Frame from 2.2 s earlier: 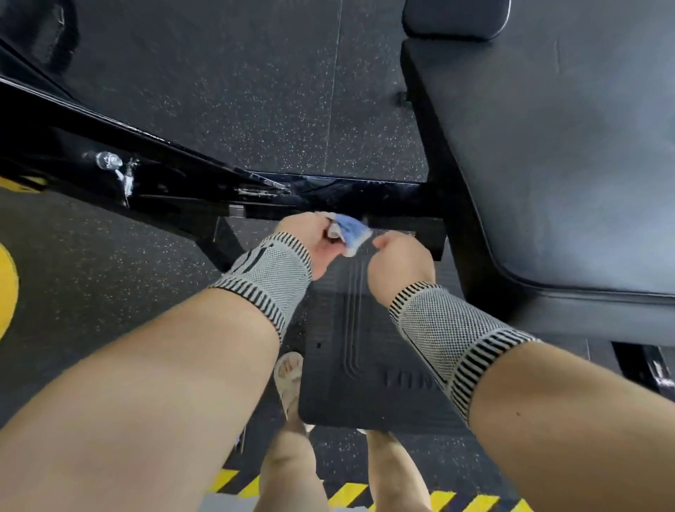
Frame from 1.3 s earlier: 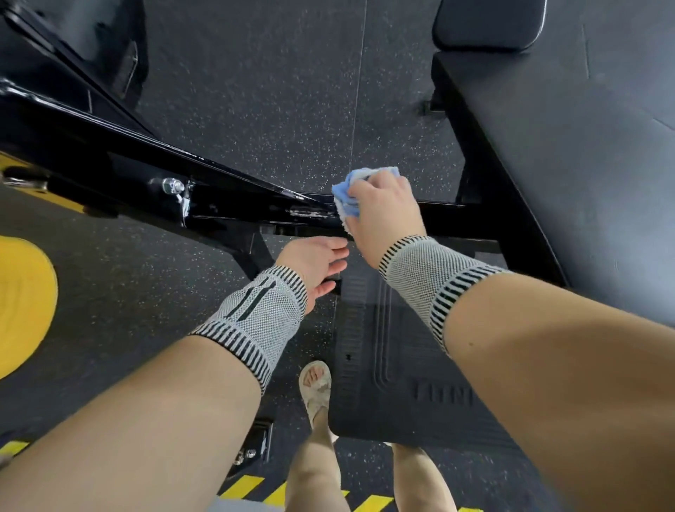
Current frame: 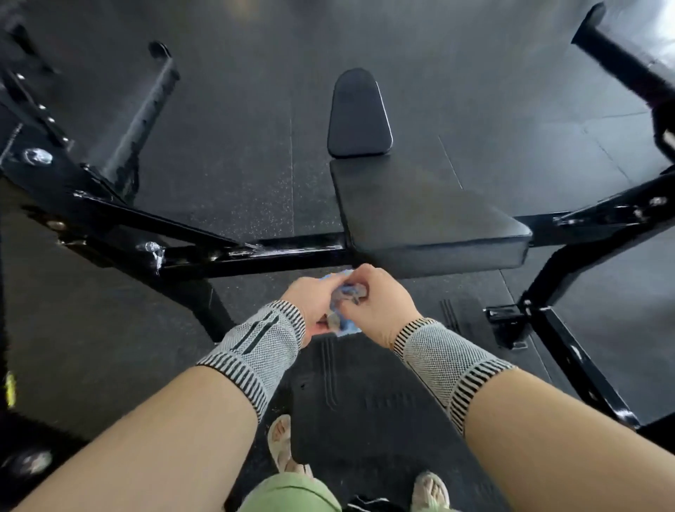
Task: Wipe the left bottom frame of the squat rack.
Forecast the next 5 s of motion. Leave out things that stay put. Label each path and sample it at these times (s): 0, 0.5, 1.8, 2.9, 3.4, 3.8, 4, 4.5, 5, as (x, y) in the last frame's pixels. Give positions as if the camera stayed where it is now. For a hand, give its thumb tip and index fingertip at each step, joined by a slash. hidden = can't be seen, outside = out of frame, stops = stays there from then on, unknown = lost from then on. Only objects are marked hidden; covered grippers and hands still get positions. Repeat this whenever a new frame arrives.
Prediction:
blue and white cloth: (344, 303) (542, 343) (547, 209) (517, 227) (546, 217) (540, 215) (532, 214) (598, 241) (615, 220)
left hand: (355, 276)/(355, 290) (545, 307)/(551, 338) (522, 194)/(521, 184) (499, 214)/(504, 202) (495, 221)/(507, 198) (496, 222)/(512, 200) (497, 222)/(508, 201) (528, 234)/(534, 218) (542, 251)/(542, 221)
right hand: (336, 298)/(344, 286) (547, 339)/(532, 316) (561, 218)/(548, 199) (520, 245)/(504, 224) (533, 249)/(529, 217) (522, 243)/(521, 214) (517, 233)/(505, 214) (609, 247)/(597, 236) (608, 246)/(601, 215)

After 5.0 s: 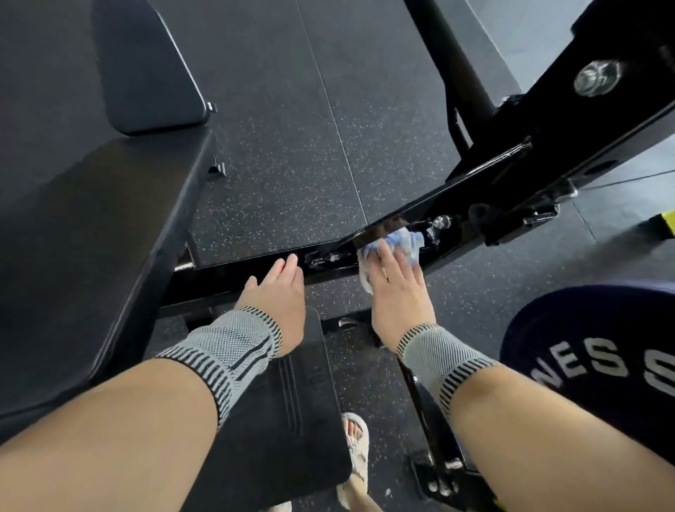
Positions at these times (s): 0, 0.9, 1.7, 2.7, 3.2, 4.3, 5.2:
blue and white cloth: (390, 251) (389, 255) (383, 245) (346, 301) (234, 287) (345, 321) (340, 314)
left hand: (280, 312)/(294, 259) (284, 316)/(294, 261) (291, 319)/(295, 262) (295, 357)/(301, 303) (212, 372)/(209, 316) (325, 334)/(325, 315) (328, 333)/(327, 314)
right hand: (380, 290)/(374, 244) (393, 269)/(394, 244) (381, 262)/(373, 245) (355, 303)/(349, 292) (251, 300)/(237, 284) (349, 334)/(347, 318) (339, 338)/(330, 314)

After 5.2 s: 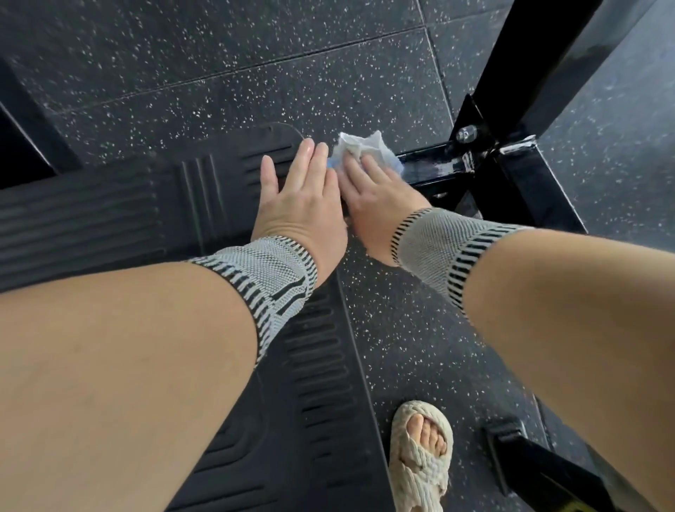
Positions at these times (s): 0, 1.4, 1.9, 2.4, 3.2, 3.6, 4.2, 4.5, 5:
blue and white cloth: (365, 153) (401, 199) (400, 204) (388, 197) (524, 176) (582, 295) (576, 252) (582, 277) (578, 251)
left hand: (332, 197)/(330, 150) (342, 197)/(355, 174) (337, 213)/(355, 183) (343, 210)/(355, 187) (502, 223)/(513, 189) (520, 308)/(555, 253) (502, 303)/(551, 234) (504, 312)/(566, 249) (490, 292)/(544, 219)
right hand: (361, 214)/(338, 154) (412, 203)/(419, 187) (402, 204)/(409, 195) (408, 193)/(402, 183) (517, 186)/(520, 185) (570, 302)/(579, 289) (568, 286)/(580, 258) (575, 307)/(590, 277) (587, 289)/(585, 242)

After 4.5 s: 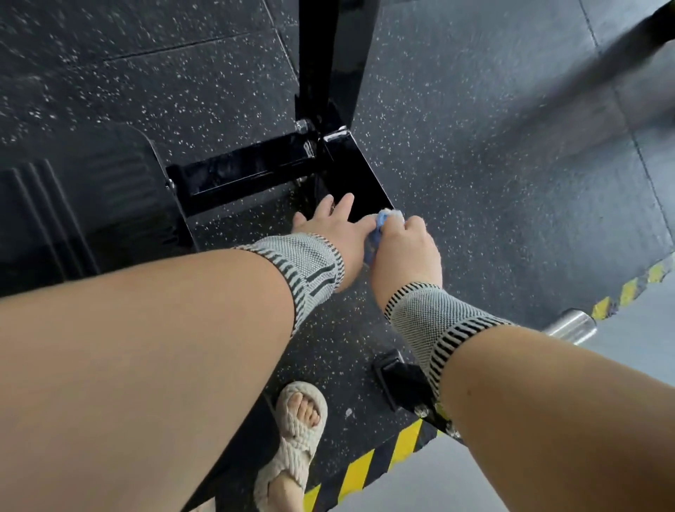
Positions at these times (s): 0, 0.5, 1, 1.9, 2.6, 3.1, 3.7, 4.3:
blue and white cloth: (382, 226) (380, 208) (406, 241) (426, 265) (414, 295) (385, 257) (401, 301) (358, 271)
left hand: (339, 261)/(374, 208) (330, 248)/(356, 188) (325, 258)/(366, 205) (354, 281)/(405, 236) (326, 279)/(378, 231) (335, 321)/(363, 259) (326, 337)/(352, 277) (351, 249)/(358, 253)
right hand: (379, 247)/(387, 225) (387, 234)/(385, 201) (387, 275)/(403, 233) (372, 301)/(420, 254) (387, 338)/(406, 285) (397, 320)/(380, 289) (408, 337)/(392, 322) (361, 276)/(357, 266)

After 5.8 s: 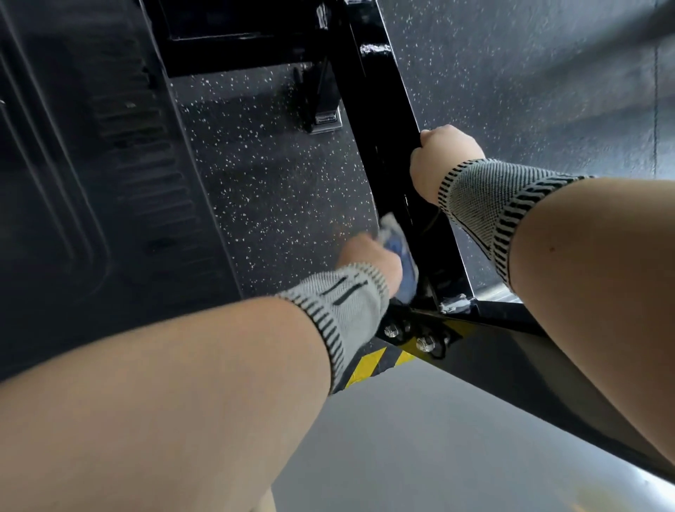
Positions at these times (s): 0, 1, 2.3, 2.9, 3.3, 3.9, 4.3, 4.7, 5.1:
blue and white cloth: (398, 257) (360, 135) (366, 36) (428, 230) (381, 90) (397, 103) (373, 149) hidden hidden
left hand: (387, 257)/(383, 242) (352, 137)/(362, 135) (336, 46)/(356, 65) (344, 143)/(360, 161) (317, 61)/(333, 118) (339, 41)/(357, 81) (327, 67)/(338, 129) unknown
right hand: (427, 156)/(424, 161) (426, 160)/(418, 154) (374, 43)/(363, 39) (407, 261)/(394, 233) (331, 139)/(333, 129) (414, 124)/(417, 93) (419, 173)/(399, 133) unknown

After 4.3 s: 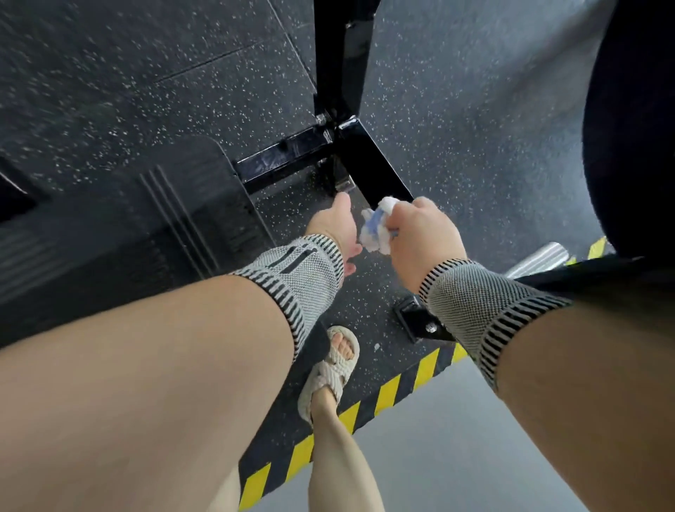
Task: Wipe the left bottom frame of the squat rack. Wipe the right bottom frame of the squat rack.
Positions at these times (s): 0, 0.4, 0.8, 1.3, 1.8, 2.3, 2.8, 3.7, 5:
blue and white cloth: (378, 225) (315, 284) outside hidden hidden hidden hidden hidden outside
left hand: (346, 197)/(357, 216) (325, 274)/(349, 300) (255, 470)/outside unknown
right hand: (403, 231)/(389, 213) (337, 319)/(308, 294) outside unknown

